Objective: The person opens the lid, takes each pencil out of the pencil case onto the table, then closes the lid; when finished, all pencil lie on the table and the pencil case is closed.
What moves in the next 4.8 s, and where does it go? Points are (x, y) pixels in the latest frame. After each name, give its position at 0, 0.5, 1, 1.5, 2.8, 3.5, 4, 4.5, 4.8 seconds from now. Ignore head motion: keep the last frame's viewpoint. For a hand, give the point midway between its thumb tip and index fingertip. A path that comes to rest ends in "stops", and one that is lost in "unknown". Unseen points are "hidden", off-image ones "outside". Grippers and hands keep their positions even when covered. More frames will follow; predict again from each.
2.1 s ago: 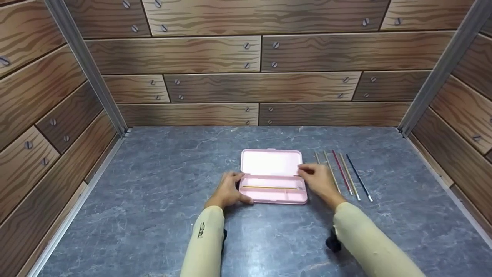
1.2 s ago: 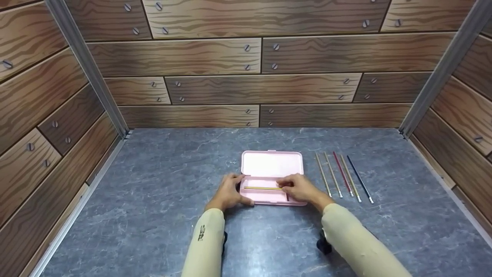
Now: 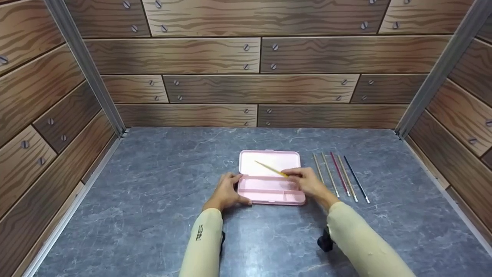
yellow pencil: (277, 172) (325, 160) (361, 165) (361, 172) (367, 180) stops
pale yellow pencil: hidden hidden hidden hidden hidden hidden hidden (269, 189) (273, 178)
right hand: (292, 178) (337, 171) (369, 177) (371, 181) (309, 170) (285, 184) (287, 190) (284, 188) (288, 183)

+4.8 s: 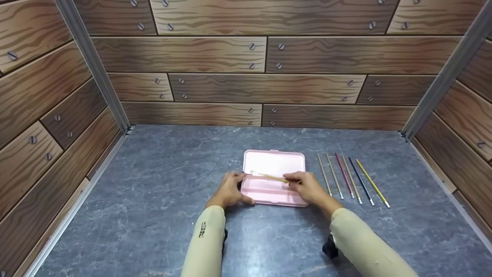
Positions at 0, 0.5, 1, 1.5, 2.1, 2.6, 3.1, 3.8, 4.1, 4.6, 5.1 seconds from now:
pale yellow pencil: (277, 178) (322, 155) (376, 164) (381, 171) (378, 178) (378, 178) (379, 180) (381, 184) stops
right hand: (292, 183) (334, 170) (381, 177) (389, 184) (388, 186) (387, 188) (387, 188) (354, 167) (326, 166) (311, 160) (317, 162)

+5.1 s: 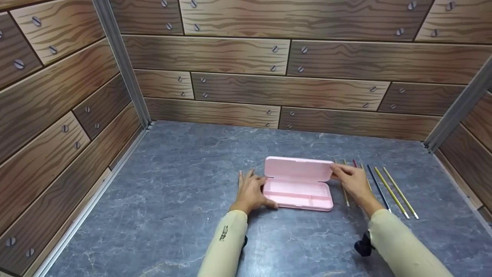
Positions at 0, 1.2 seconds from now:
pink pencil case: (298, 183) (292, 192)
right hand: (335, 167) (324, 194)

